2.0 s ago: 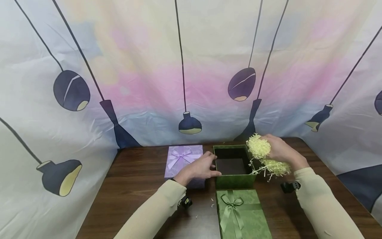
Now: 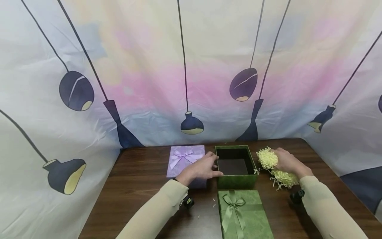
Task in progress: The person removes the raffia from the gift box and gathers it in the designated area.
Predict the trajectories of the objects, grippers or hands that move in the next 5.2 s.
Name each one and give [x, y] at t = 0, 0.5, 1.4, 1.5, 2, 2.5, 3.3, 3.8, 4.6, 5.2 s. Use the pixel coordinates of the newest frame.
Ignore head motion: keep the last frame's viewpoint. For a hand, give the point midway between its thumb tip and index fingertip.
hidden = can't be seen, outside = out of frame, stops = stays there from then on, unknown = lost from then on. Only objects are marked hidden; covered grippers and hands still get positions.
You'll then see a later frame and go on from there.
left hand: [217, 166] [216, 166] [217, 166] [216, 166] [216, 166] [217, 166] [217, 166] [213, 164] [180, 165] [171, 168]
right hand: [268, 160] [266, 160] [261, 167] [261, 167] [260, 166] [260, 164] [262, 162] [263, 152] [221, 156] [203, 162]

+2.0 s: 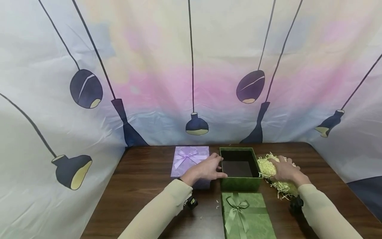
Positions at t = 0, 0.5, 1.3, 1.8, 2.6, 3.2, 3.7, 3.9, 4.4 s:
left hand: [221, 167] [221, 168] [221, 168] [217, 166] [184, 165] [175, 167] stops
right hand: [264, 169] [264, 167] [267, 165] [269, 155] [226, 157] [208, 162] [202, 165] stops

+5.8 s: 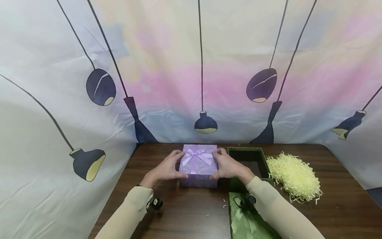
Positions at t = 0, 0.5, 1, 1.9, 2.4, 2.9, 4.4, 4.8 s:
purple gift box lid with bow: [199, 160] [198, 157] [199, 156] [198, 158] [199, 164] [199, 171] [199, 196] [200, 202]
left hand: [182, 165] [181, 161] [181, 161] [180, 163] [180, 169] [179, 176] [179, 203] [179, 209]
right hand: [206, 166] [206, 161] [206, 161] [207, 164] [210, 169] [211, 177] [213, 204] [213, 211]

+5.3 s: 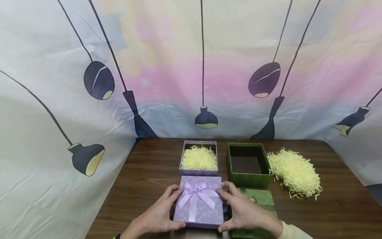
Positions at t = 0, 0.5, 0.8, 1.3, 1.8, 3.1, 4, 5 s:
right hand: [211, 209] [211, 212] [211, 212] [208, 213] [208, 214] [208, 207] [214, 161] [210, 152]

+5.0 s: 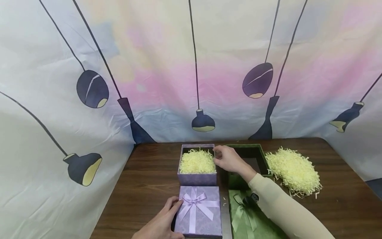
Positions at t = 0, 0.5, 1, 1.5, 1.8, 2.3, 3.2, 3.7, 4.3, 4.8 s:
left hand: [180, 218] [180, 219] [181, 217] [181, 219] [181, 214] [178, 201] [189, 176] [191, 162] [196, 157] [199, 158]

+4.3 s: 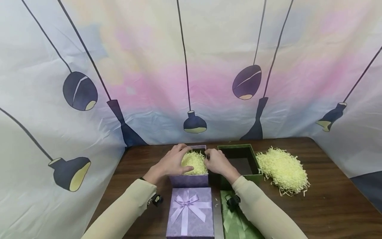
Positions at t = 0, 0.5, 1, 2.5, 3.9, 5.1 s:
left hand: [188, 159] [191, 160] [193, 164] [193, 169] [193, 168] [189, 163]

